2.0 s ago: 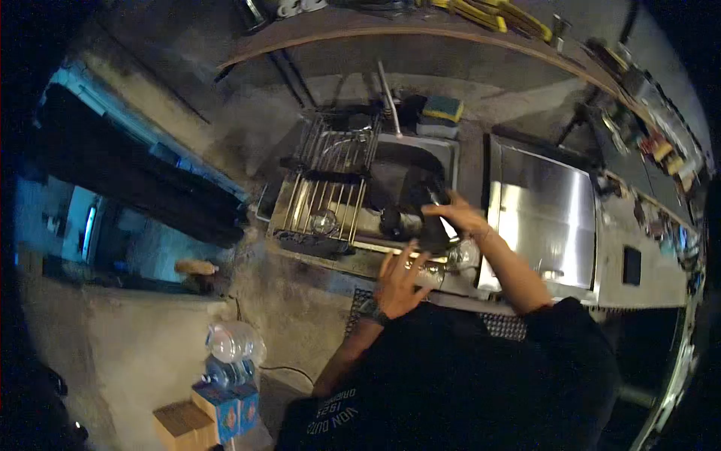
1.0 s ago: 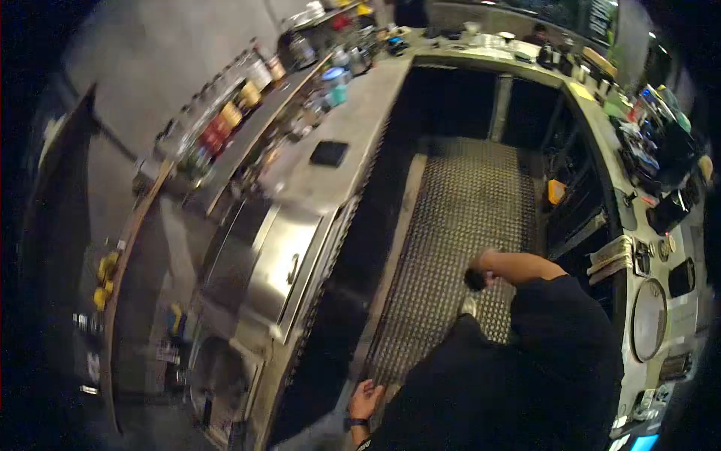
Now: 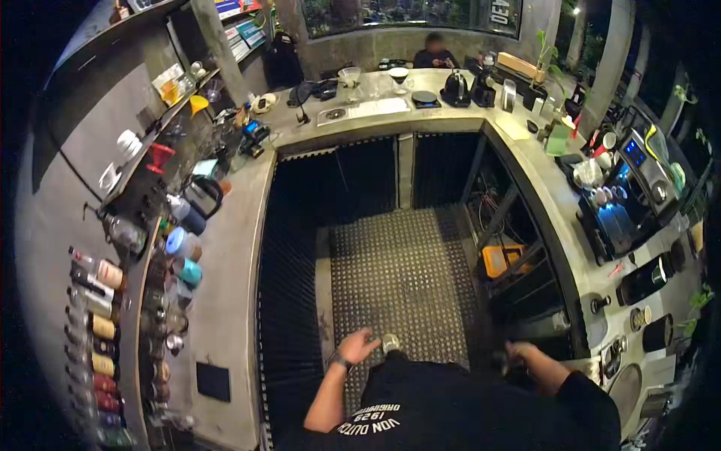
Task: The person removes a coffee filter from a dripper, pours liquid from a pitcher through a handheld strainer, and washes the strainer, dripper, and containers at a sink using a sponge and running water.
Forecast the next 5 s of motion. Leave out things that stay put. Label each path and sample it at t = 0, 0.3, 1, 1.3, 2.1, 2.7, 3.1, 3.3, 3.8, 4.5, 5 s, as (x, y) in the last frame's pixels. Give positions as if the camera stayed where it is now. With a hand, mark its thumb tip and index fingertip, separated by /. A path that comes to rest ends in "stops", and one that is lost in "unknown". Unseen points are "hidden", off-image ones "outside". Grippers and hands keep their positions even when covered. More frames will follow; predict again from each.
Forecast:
stainless steel pitcher: (504, 361) (522, 202) (466, 161) (455, 171) (360, 94) (364, 99) (361, 96) (361, 98) (355, 98) stops
black fluted coffee dripper: (398, 74) (398, 74) (398, 74) (398, 74) (398, 74) (398, 74) (399, 73) (399, 73) (399, 72) (393, 84) (389, 88)
white paper coffee filter: (398, 72) (398, 72) (398, 72) (398, 72) (398, 72) (398, 72) (398, 71) (399, 71) (398, 70) (393, 82) (389, 86)
clear glass coffee server: hidden (400, 87) (400, 87) (400, 87) (400, 87) (399, 88) (399, 87) (399, 87) (399, 87) (393, 100) (389, 104)
left hand: (376, 345)/(368, 338) (408, 230)/(407, 215) (387, 165)/(381, 164) (401, 143)/(398, 144) (370, 96)/(362, 98) (376, 102)/(361, 100) (371, 98)/(361, 97) (371, 100)/(361, 100) (365, 99)/(356, 99) (361, 102)/(352, 102) (363, 105)/(351, 103)
right hand: (512, 360)/(509, 360) (519, 225)/(538, 192) (464, 172)/(475, 161) (459, 172)/(463, 166) (416, 79)/(415, 81) (409, 80)/(406, 83) (408, 79)/(408, 82) (408, 79)/(408, 81) (408, 77)/(408, 81) (404, 89)/(402, 93) (400, 93)/(398, 96)

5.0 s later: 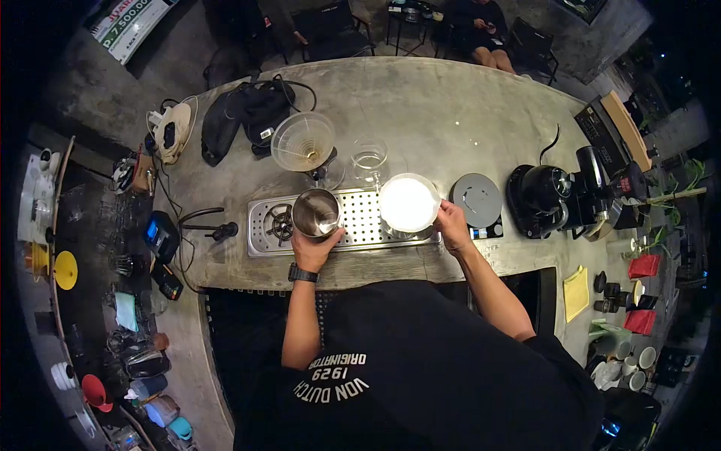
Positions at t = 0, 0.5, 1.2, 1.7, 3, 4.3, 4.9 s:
stainless steel pitcher: (317, 214) (325, 209) (327, 209) (328, 210) (325, 210) (338, 213) (343, 210)
black fluted coffee dripper: (409, 203) (406, 202) (403, 202) (403, 202) (342, 198) (327, 200) (323, 195)
white paper coffee filter: (409, 202) (406, 201) (402, 201) (402, 201) (335, 199) (318, 203) (307, 199)
left hand: (338, 233)/(311, 216) (341, 228)/(322, 213) (345, 227)/(323, 211) (348, 230)/(317, 205) (343, 228)/(309, 195) (360, 228)/(318, 195) (363, 231)/(322, 196)
right hand: (431, 208)/(425, 205) (407, 238)/(435, 178) (398, 232)/(436, 174) (399, 232)/(438, 175) (366, 226)/(370, 145) (383, 211)/(323, 184) (362, 199)/(319, 200)

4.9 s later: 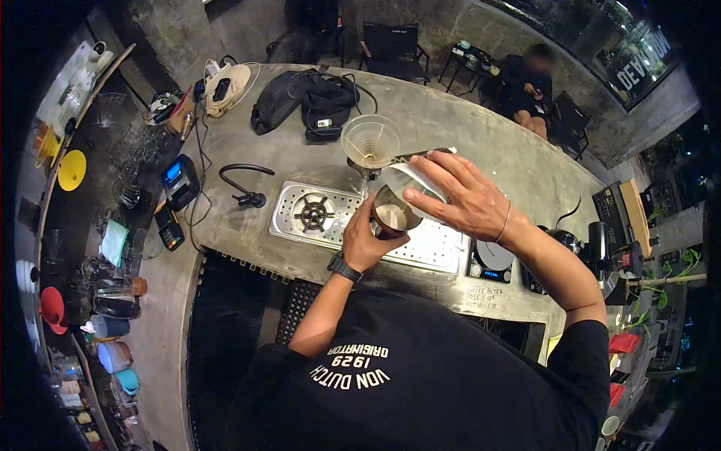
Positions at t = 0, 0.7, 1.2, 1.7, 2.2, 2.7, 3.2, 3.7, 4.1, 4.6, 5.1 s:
stainless steel pitcher: (391, 214) (390, 216) (383, 211) (366, 213) (354, 291) (302, 446) outside outside outside hidden hidden
black fluted coffee dripper: (415, 187) (412, 186) (419, 185) (428, 194) (398, 256) outside outside outside hidden hidden hidden
white paper coffee filter: (406, 184) (403, 182) (416, 185) (429, 192) (396, 255) outside outside outside hidden hidden hidden
left hand: (402, 240)/(376, 196) (400, 242)/(376, 199) (393, 239)/(369, 199) (380, 239)/(353, 205) (379, 307)/(339, 282) (325, 439)/(284, 437) outside outside outside unknown
right hand: (433, 205)/(405, 191) (425, 212)/(399, 193) (434, 211)/(416, 162) (418, 229)/(465, 167) (397, 302)/(431, 205) outside outside outside unknown

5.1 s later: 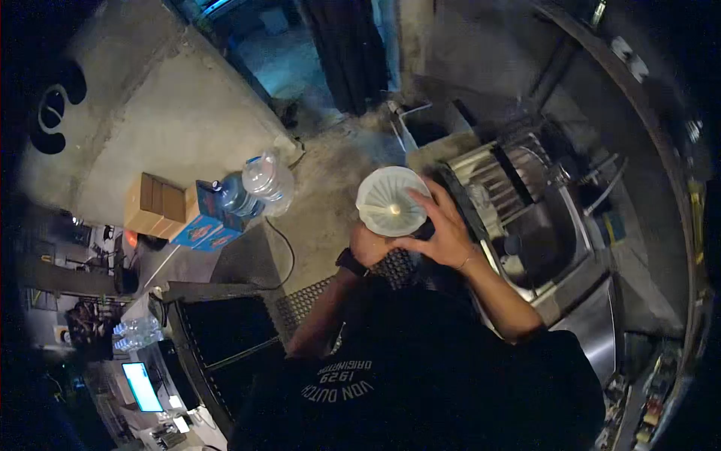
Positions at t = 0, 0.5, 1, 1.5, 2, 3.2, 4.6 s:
black fluted coffee dripper: (393, 203) (335, 134) (286, 87) (273, 43) (257, 2) outside outside
white paper coffee filter: (393, 201) (325, 126) (264, 73) (259, 32) outside outside hidden
left hand: (403, 241)/(394, 205) (339, 155)/(332, 126) (286, 100)/(280, 89) (276, 46)/(272, 43) (256, 6)/(251, 4) outside outside
right hand: (401, 241)/(411, 193) (346, 119)/(343, 117) (271, 66)/(272, 65) (263, 27)/(262, 26) outside outside outside

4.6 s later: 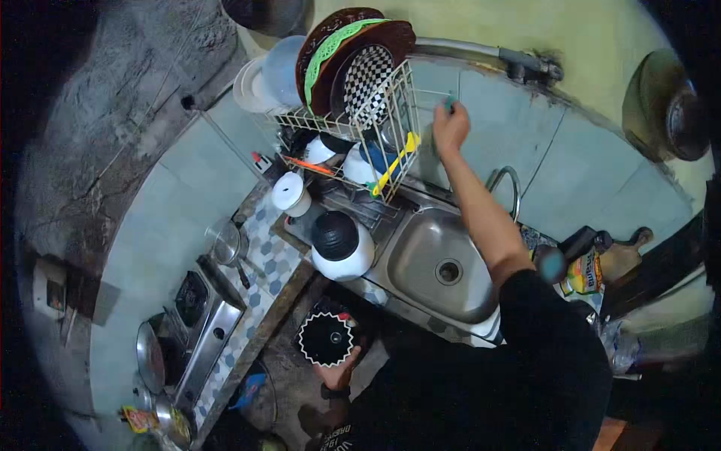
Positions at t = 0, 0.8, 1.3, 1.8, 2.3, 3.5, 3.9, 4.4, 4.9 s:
black fluted coffee dripper: (327, 339) (325, 335) (320, 334) (332, 333) (330, 351) (324, 364) (417, 401) (517, 420) (590, 418)
green handheld strainer: (448, 104) (459, 242) (484, 260) (492, 261) (471, 237) hidden (426, 234) (610, 423) hidden
left hand: (346, 349)/(327, 335) (352, 350)/(329, 331) (329, 349)/(324, 333) (324, 342)/(336, 330) (354, 364)/(334, 345) (321, 375)/(328, 361) unknown
right hand: (436, 106)/(445, 103) (451, 215)/(460, 214) (502, 224)/(498, 227) (497, 228)/(492, 237) (440, 220)/(440, 222) (399, 221)/(407, 215) (429, 255)/(432, 246) (613, 386)/(612, 395) unknown

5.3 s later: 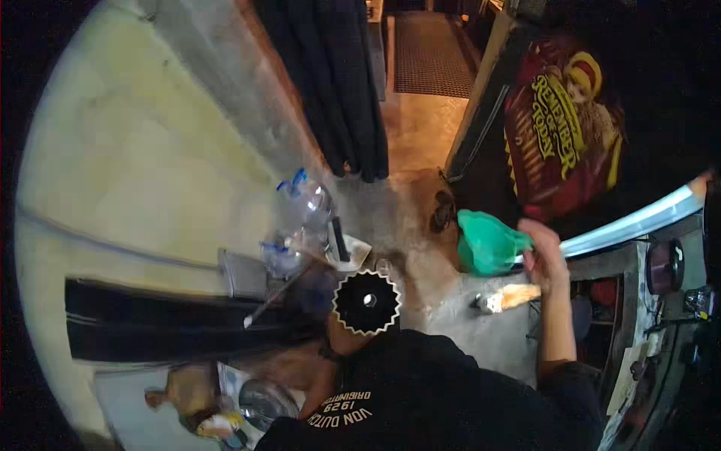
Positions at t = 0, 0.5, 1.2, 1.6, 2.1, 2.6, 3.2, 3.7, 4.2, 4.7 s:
black fluted coffee dripper: (366, 302) (407, 127) (418, 27) (409, 10) outside outside outside outside (358, 4) (346, 11)
green handheld strainer: (488, 244) (603, 314) (486, 102) (455, 73) outside outside outside stops
left hand: (386, 317)/(376, 289) (401, 151)/(396, 133) (417, 32)/(421, 34) (411, 20)/(407, 14) outside outside outside outside (357, 9)/(356, 11) (343, 16)/(343, 19)
right hand: (537, 236)/(526, 230) (448, 171)/(449, 175) (451, 118)/(450, 124) (459, 68)/(456, 71) outside/(414, 1) outside outside outside outside outside

